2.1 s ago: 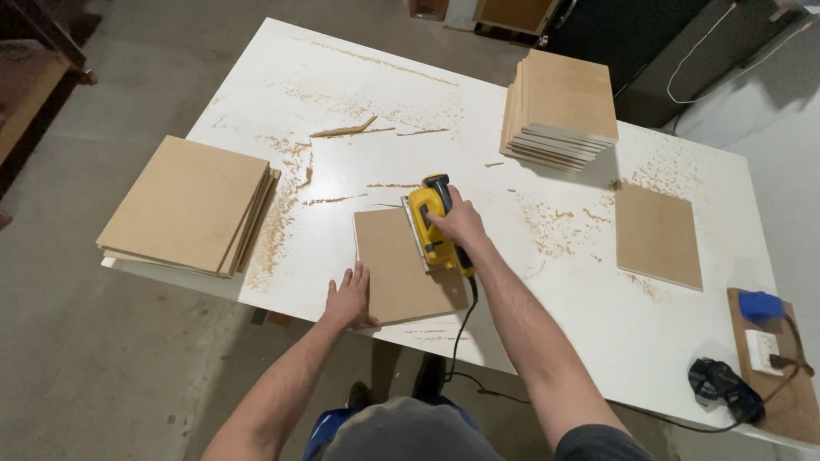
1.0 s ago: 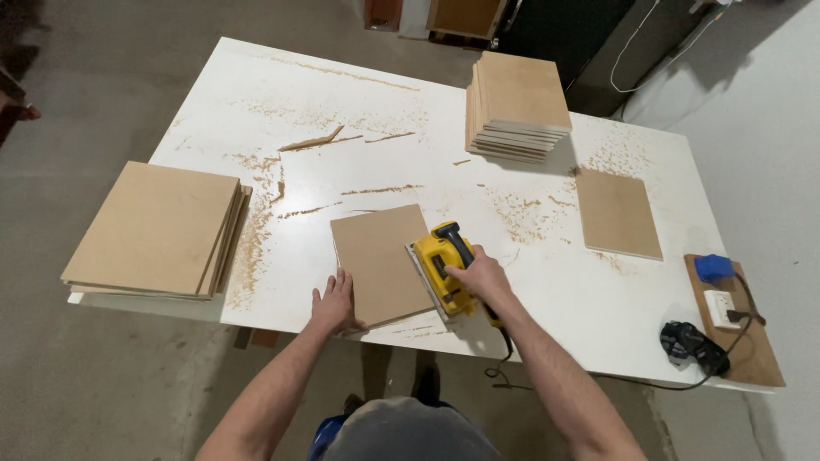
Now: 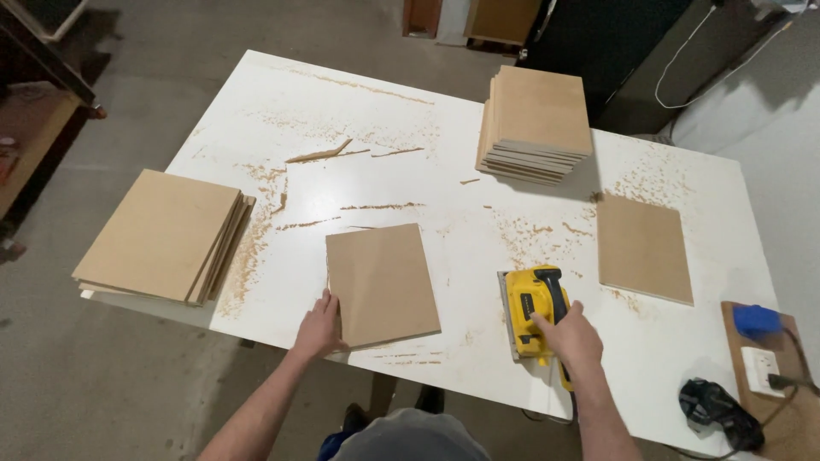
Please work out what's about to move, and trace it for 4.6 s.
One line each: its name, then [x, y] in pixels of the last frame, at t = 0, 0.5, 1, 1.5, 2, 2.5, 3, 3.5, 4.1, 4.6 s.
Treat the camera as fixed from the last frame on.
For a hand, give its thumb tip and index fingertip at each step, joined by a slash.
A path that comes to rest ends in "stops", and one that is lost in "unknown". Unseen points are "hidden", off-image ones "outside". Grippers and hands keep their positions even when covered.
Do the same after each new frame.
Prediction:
square MDF board: [381, 284] [382, 283] [378, 270] [338, 286] [464, 398] [461, 400] [396, 247] [454, 377] [375, 354] [328, 226]
left hand: [351, 346]/[337, 297] [359, 336]/[343, 323] [371, 305]/[362, 317] [331, 306]/[333, 298] [429, 436]/[432, 443] [422, 418]/outside [332, 377]/[346, 399] [396, 380]/[403, 402] [317, 369]/[324, 383] [252, 416]/[263, 425]
right hand: [533, 305]/[572, 301] [422, 309]/[440, 302] [412, 294]/[413, 289] [397, 330]/[389, 361] [496, 420]/[500, 417] [490, 422]/[492, 422] [414, 264]/[414, 272] [492, 392]/[500, 382] [404, 369]/[407, 378] [342, 247]/[344, 255]

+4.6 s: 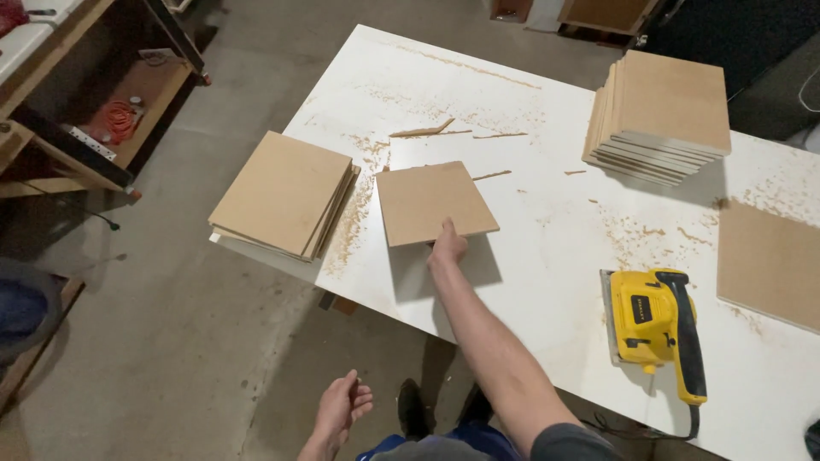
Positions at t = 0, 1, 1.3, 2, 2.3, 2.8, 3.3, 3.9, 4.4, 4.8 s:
yellow and black electric sander: [650, 318] [650, 318] [650, 318] [628, 312] [528, 275] [489, 260] [475, 235] stops
square MDF board: [434, 202] [481, 276] [482, 276] [476, 272] [470, 269] [470, 266] stops
left hand: [354, 372]/[363, 381] [436, 319]/[430, 298] [439, 324]/[422, 298] [443, 278]/[447, 251] [437, 278]/[440, 248] [434, 277]/[442, 246] [432, 270]/[441, 248] [431, 269]/[442, 246] stops
right hand: [447, 224]/[444, 233] [486, 316]/[479, 330] [493, 326]/[485, 336] [628, 329]/[644, 344] [535, 289]/[564, 283] [479, 255]/[516, 239] [466, 215]/[491, 205] [465, 221]/[490, 209] stops

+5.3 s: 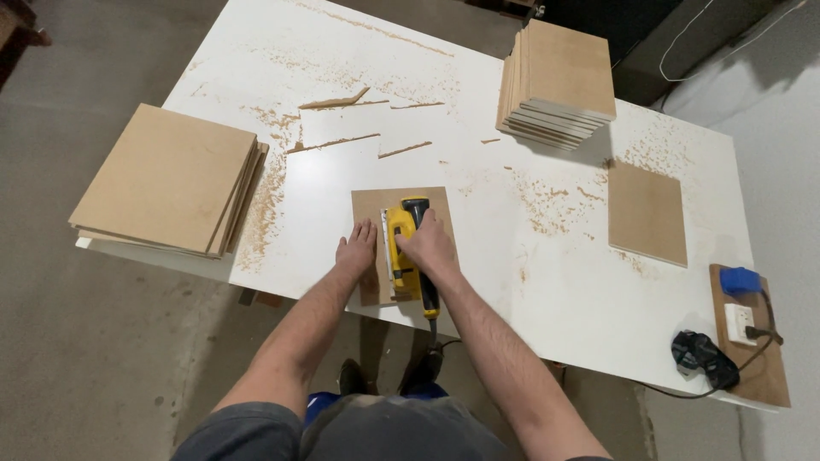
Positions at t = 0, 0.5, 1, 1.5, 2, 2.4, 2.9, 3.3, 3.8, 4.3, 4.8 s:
yellow and black electric sander: [409, 250] [439, 264] [454, 224] [411, 209] [424, 202] [445, 218] [449, 262] [412, 248] [399, 207] [446, 200] [461, 256]
left hand: [366, 250]/[376, 226] [365, 248]/[375, 227] [374, 289]/[374, 229] [372, 290]/[373, 228] [375, 294]/[366, 230] [378, 294]/[367, 230] [382, 287]/[372, 228] [369, 259]/[375, 227] [377, 298]/[369, 231] stops
right hand: [398, 238]/[421, 222] [431, 256]/[456, 240] [445, 210]/[470, 196] [399, 195]/[421, 178] [414, 189]/[437, 173] [439, 208]/[460, 191] [443, 256]/[464, 239] [400, 241]/[423, 223] [389, 189]/[413, 173] [441, 186]/[461, 172] [456, 251]/[478, 234]

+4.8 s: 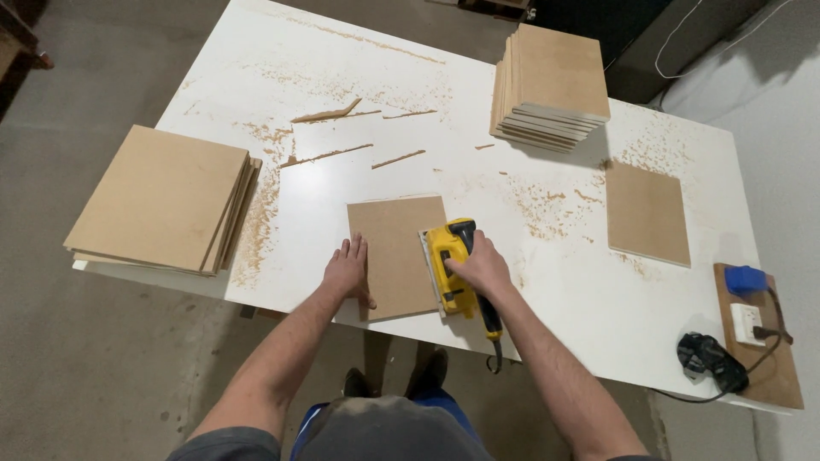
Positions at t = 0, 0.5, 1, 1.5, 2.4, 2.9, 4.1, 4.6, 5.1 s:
yellow and black electric sander: [452, 266] [411, 280] [390, 229] [430, 206] [433, 287] [400, 256] [394, 220] [418, 215] [424, 217]
right hand: [446, 262]/[468, 243] [400, 273]/[424, 250] [381, 214]/[403, 196] [423, 193]/[447, 176] [425, 280]/[448, 261] [389, 238]/[413, 219] [384, 205]/[405, 188] [409, 198]/[433, 183] [416, 204]/[438, 188]

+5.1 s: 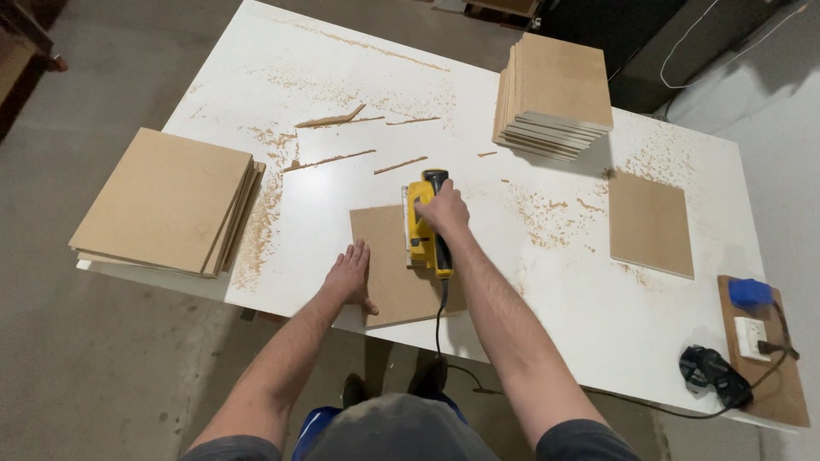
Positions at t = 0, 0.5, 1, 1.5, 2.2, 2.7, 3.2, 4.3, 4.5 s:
yellow and black electric sander: [427, 222] [404, 231] [440, 223] [411, 251] [417, 269] [428, 285] [459, 262] [393, 222] [418, 220]
right hand: [419, 208]/[442, 192] [395, 218]/[415, 201] [431, 209]/[456, 195] [397, 239]/[423, 218] [406, 257]/[431, 237] [413, 279]/[444, 258] [451, 249]/[477, 233] [381, 207]/[401, 188] [409, 205]/[431, 188]

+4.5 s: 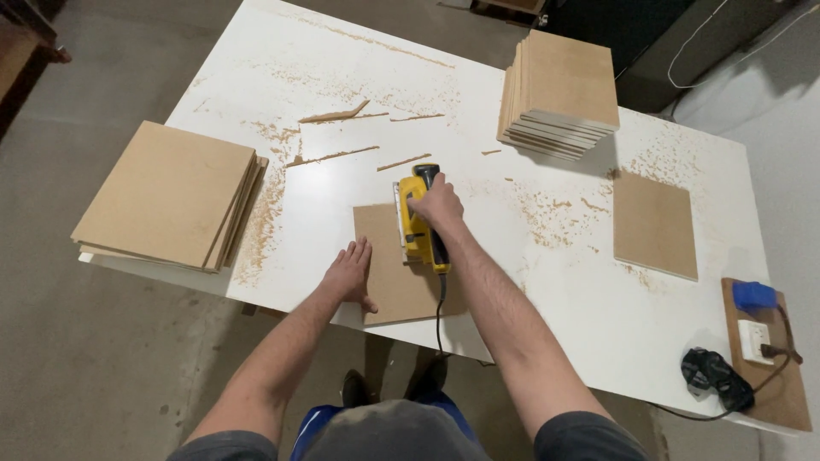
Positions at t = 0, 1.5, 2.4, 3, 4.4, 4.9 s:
yellow and black electric sander: [420, 216] [447, 214] [428, 284] [405, 223] [416, 279] [411, 221]
right hand: [412, 201]/[435, 185] [437, 201]/[462, 185] [417, 277]/[444, 256] [394, 209]/[420, 192] [404, 270]/[432, 249] [401, 204]/[431, 187]

